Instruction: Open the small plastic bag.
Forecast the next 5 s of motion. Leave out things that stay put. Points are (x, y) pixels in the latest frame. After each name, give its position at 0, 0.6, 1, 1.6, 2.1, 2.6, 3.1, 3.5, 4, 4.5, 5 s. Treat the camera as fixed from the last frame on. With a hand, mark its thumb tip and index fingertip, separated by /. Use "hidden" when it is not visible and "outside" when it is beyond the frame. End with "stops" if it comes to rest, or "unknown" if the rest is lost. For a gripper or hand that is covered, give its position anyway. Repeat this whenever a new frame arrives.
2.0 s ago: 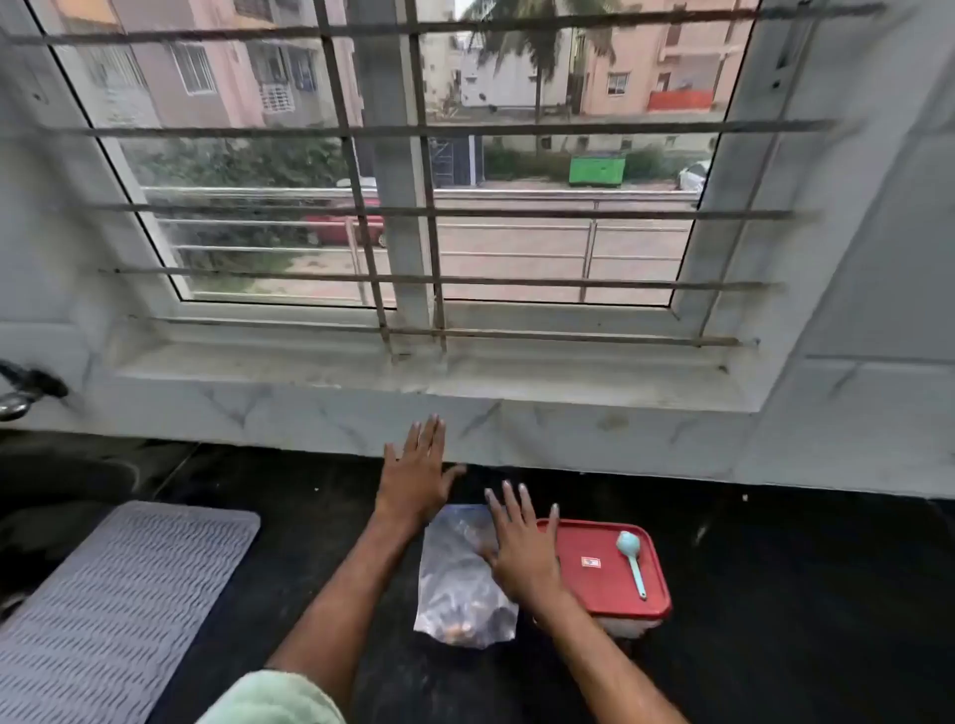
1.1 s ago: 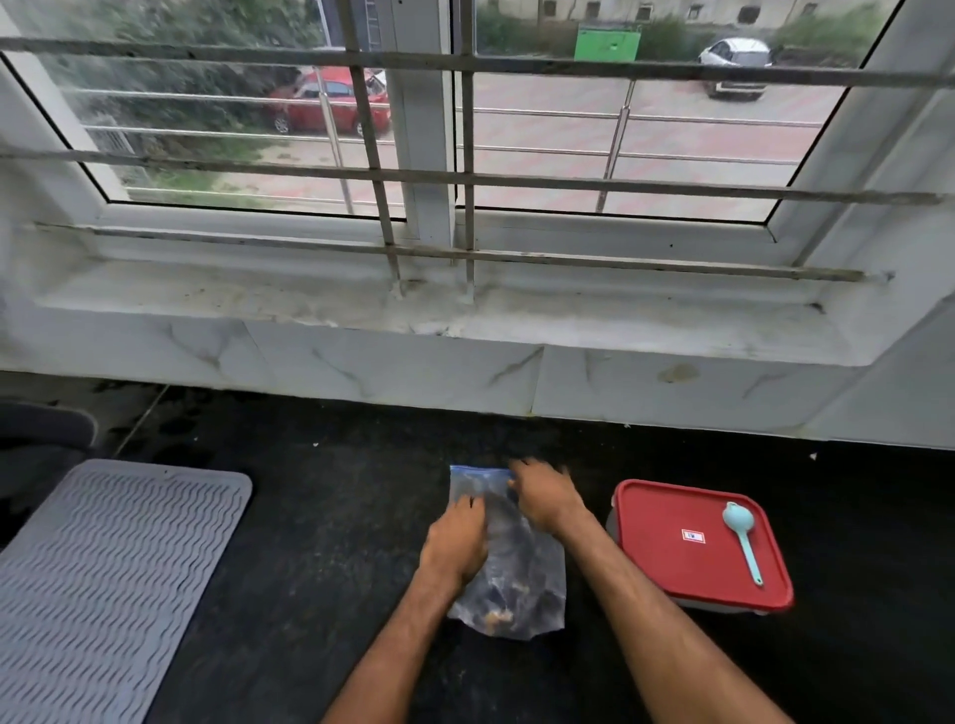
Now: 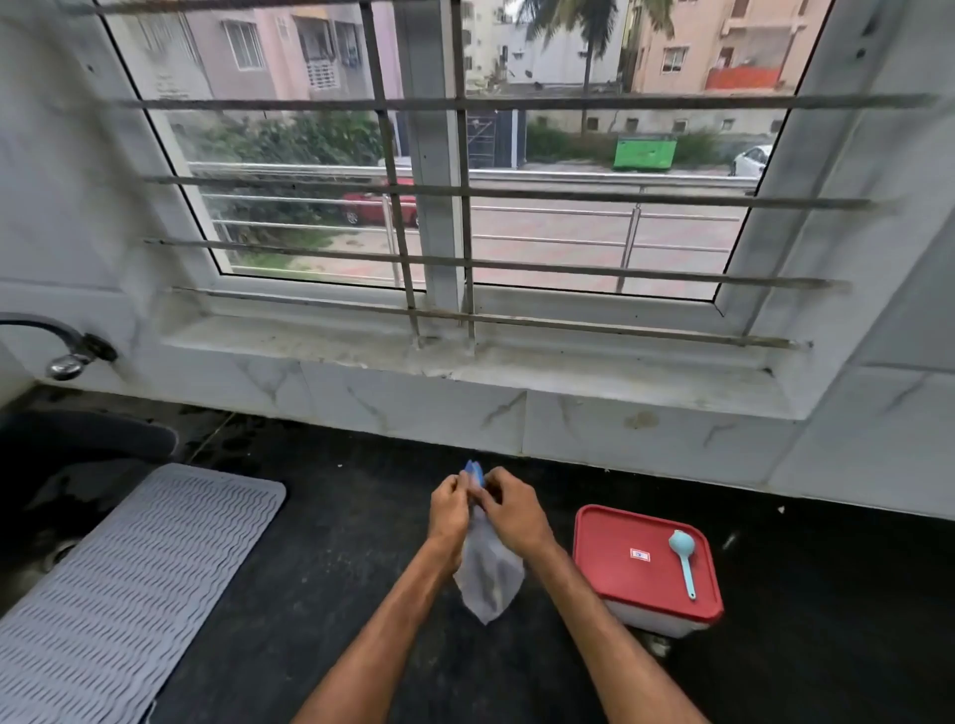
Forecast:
clear zip bag with blue rim holding dark granules: (486, 555) (493, 567) (487, 522) (507, 551) (502, 526) (488, 525) (482, 529) (483, 533) (474, 524) (470, 539) (471, 535)
left hand: (465, 476)/(480, 493) (478, 500)/(476, 512) (448, 484)/(471, 495) (496, 505)/(495, 528) (520, 529)/(503, 512) (468, 515)/(460, 508) (462, 489)/(470, 504) (470, 477)/(481, 520) (465, 491)/(466, 501) (469, 502)/(447, 500) (481, 525)/(468, 521)
right hand: (471, 484)/(476, 497) (493, 479)/(493, 505) (506, 513)/(509, 506) (513, 479)/(493, 506) (525, 502)/(516, 500) (494, 515)/(503, 518) (489, 521)/(483, 528) (478, 510)/(495, 530) (477, 537)/(494, 520) (482, 560)/(486, 541) (499, 524)/(482, 521)

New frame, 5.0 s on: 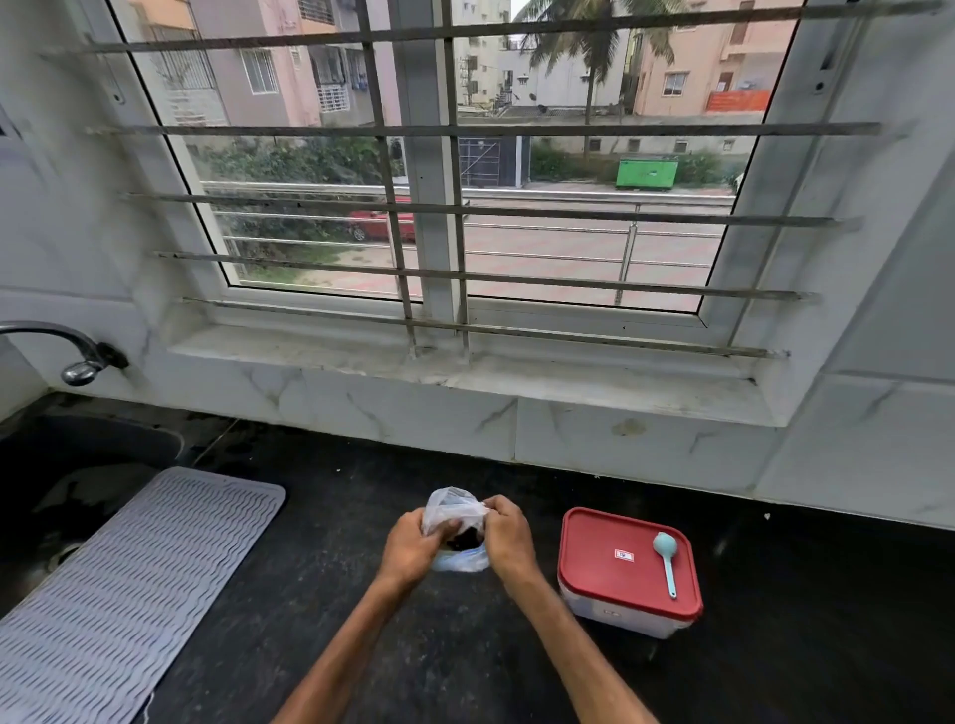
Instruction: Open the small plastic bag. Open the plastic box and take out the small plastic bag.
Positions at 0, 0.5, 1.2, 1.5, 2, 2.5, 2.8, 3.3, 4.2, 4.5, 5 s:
clear zip bag with blue rim holding dark granules: (458, 531) (459, 536) (461, 561) (451, 565) (448, 561) (444, 569) (455, 577) (437, 574) stops
red plastic lid: (628, 561) (628, 561) (628, 561) (628, 561) (628, 561) (628, 561) (628, 561) (628, 561) (622, 585) (622, 588) (588, 597)
clear plastic box: (624, 614) (624, 614) (624, 614) (624, 614) (624, 614) (624, 614) (624, 614) (624, 614) (625, 643) (631, 635) (595, 641)
light blue spoon: (667, 560) (667, 560) (667, 560) (667, 560) (667, 560) (667, 560) (667, 560) (659, 557) (725, 637) stops
left hand: (468, 522)/(457, 519) (451, 516)/(444, 536) (466, 578)/(444, 527) (413, 546)/(421, 535) (415, 554)/(403, 559) (422, 544)/(416, 519) (454, 542)/(442, 503) (581, 607)/(605, 588) (596, 678)/(561, 556) (591, 655)/(535, 550) (553, 644)/(517, 554)
right hand: (486, 523)/(470, 519) (470, 518)/(469, 524) (481, 545)/(472, 542) (472, 564)/(484, 561) (468, 534)/(473, 511) (458, 528)/(460, 504) (509, 516)/(516, 495) (666, 560)/(656, 541) (660, 568)/(659, 540) (558, 631)/(578, 562) (508, 639)/(537, 567)

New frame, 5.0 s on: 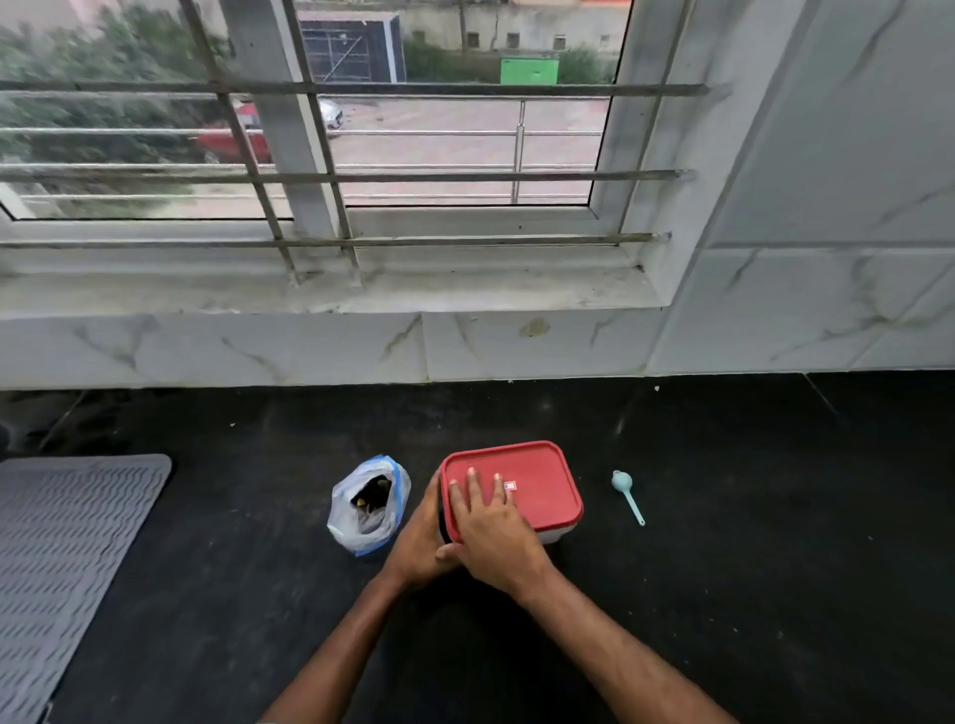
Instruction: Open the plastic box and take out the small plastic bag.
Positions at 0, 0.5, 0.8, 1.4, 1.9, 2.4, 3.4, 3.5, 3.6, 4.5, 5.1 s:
red plastic lid: (512, 490) (532, 463) (566, 393) (575, 422) (576, 430) stops
clear plastic box: (522, 525) (500, 513) (508, 506) stops
small clear plastic bag: hidden hidden (508, 513) (508, 513) (508, 513) (527, 505) (474, 474) (474, 474) (466, 469) (451, 459) (442, 484)
left hand: (484, 538)/(440, 467) (484, 540)/(468, 476) (488, 566)/(466, 461) (486, 523)/(455, 458) (485, 516)/(455, 463) (483, 509)/(456, 461) (457, 459)/(452, 457) (456, 461)/(452, 455) (466, 463)/(455, 442) (456, 474)/(453, 437) (457, 482)/(453, 455)
right hand: (442, 544)/(461, 473) (469, 448)/(471, 443) (643, 344)/(619, 367) (626, 421)/(625, 434) (556, 506)/(540, 507) (553, 479)/(543, 483) (480, 453)/(482, 434) (482, 450)/(479, 435) (469, 448)/(467, 434) (434, 480)/(428, 457) (439, 495)/(422, 475)

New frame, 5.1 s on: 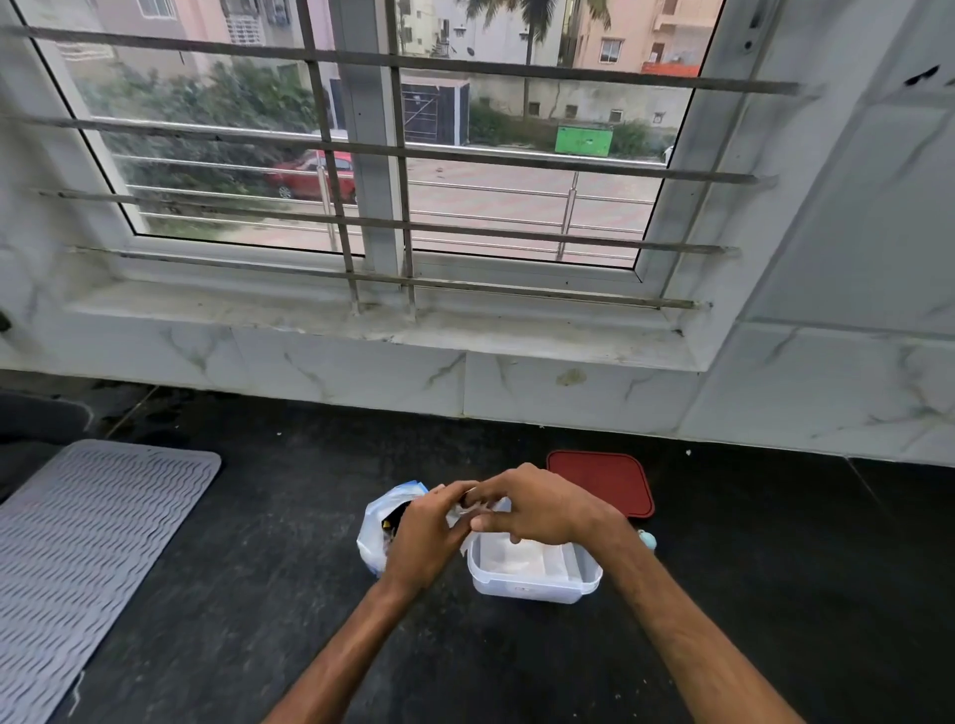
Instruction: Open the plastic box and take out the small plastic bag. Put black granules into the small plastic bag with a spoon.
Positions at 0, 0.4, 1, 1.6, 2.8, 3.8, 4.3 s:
light blue spoon: (648, 542) (648, 542) (651, 555) (649, 526) (408, 521) (407, 517) (399, 516)
small clear plastic bag: (472, 515) (469, 564) (484, 611) (472, 618) (480, 619) stops
left hand: (488, 513)/(487, 487) (489, 567)/(480, 551) (533, 620)/(480, 584) (540, 631)/(453, 565) (393, 537)/(352, 521) (363, 511)/(357, 497) (359, 511)/(350, 493)
right hand: (472, 522)/(457, 501) (489, 534)/(481, 529) (645, 537)/(659, 535) (646, 525)/(654, 523) (429, 518)/(423, 513) (402, 524)/(414, 527) (403, 521)/(406, 527)

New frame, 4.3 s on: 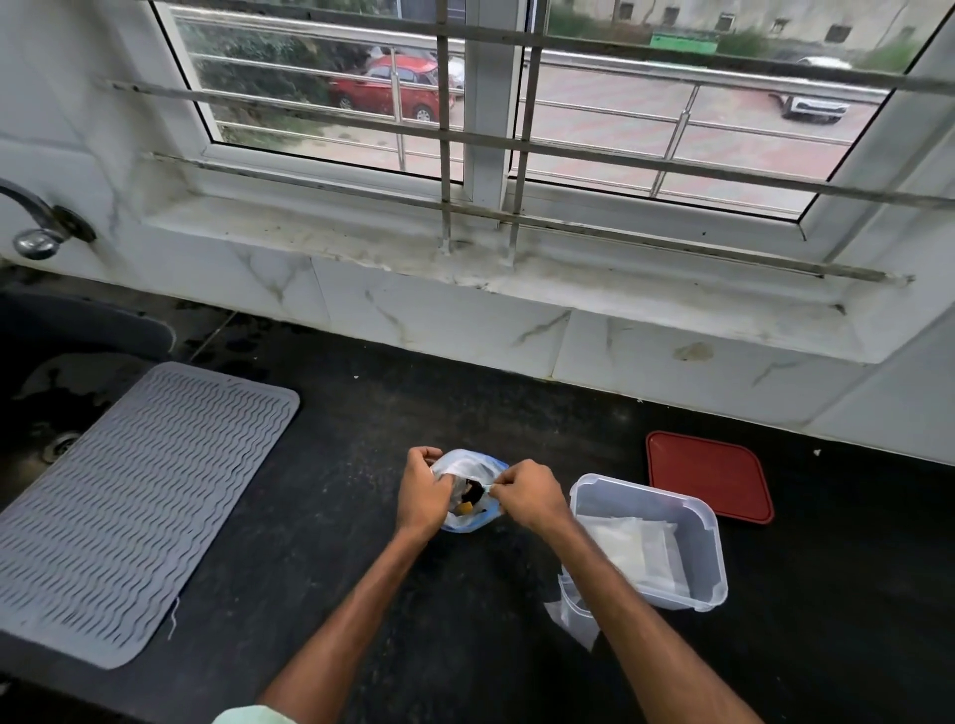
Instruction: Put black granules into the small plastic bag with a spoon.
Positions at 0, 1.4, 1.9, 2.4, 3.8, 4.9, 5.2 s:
light blue spoon: (488, 488) (583, 531) (639, 610) (618, 620) (630, 601) (636, 615) (643, 602)
left hand: (446, 477)/(436, 457) (564, 578)/(520, 533) (625, 631)/(592, 590) (616, 624)/(588, 584) (625, 639)/(572, 566) (622, 649)/(576, 577) (603, 616)/(570, 575)
right hand: (493, 495)/(494, 501) (593, 522)/(581, 535) (643, 588)/(634, 603) (625, 654)/(613, 618) (633, 594)/(628, 583) (645, 617)/(638, 601) (654, 603)/(645, 588)

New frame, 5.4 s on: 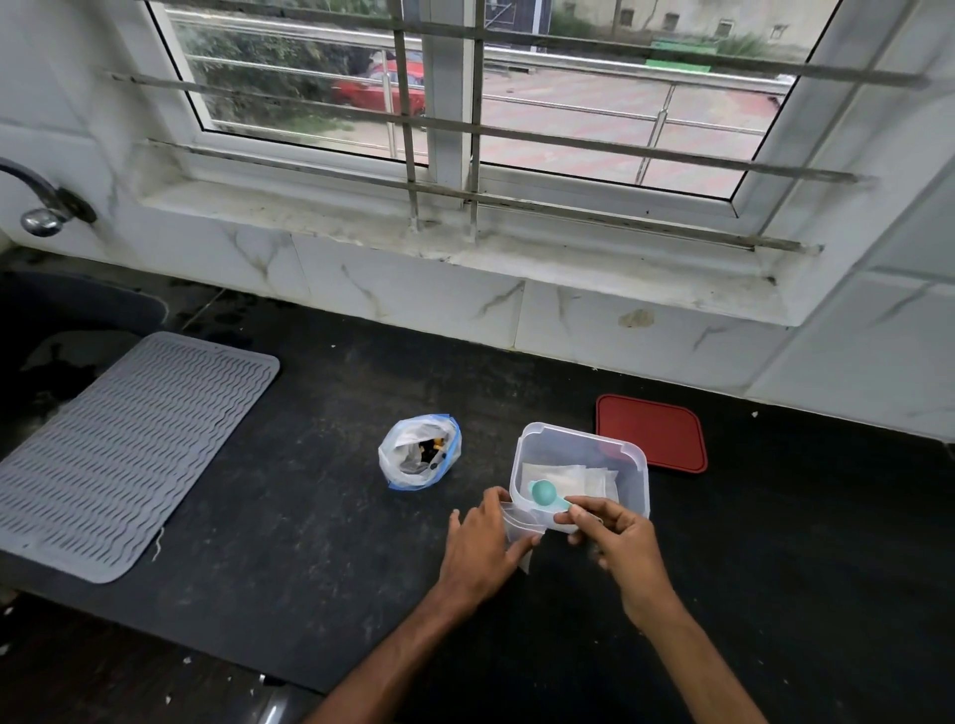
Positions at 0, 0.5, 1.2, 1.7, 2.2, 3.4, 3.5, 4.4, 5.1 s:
clear zip bag with blue rim holding dark granules: (419, 451) (419, 451) (418, 440) (420, 435) (417, 430) stops
light blue spoon: (554, 499) (550, 481) (437, 429) (434, 428) (432, 430) (539, 503) (534, 511) (548, 502) (474, 442)
left hand: (539, 535)/(510, 492) (504, 497)/(461, 464) (396, 450)/(394, 454) (413, 429)/(406, 436) (409, 425)/(409, 427) (552, 533)/(515, 506) (545, 540)/(518, 512) (537, 553)/(494, 498) (415, 460)/(367, 451)
right hand: (572, 511)/(568, 502) (566, 491)/(561, 483) (453, 424)/(449, 428) (443, 425)/(439, 430) (449, 432)/(441, 432) (561, 502)/(551, 501) (554, 510)/(543, 510) (570, 506)/(561, 498) (494, 445)/(484, 438)

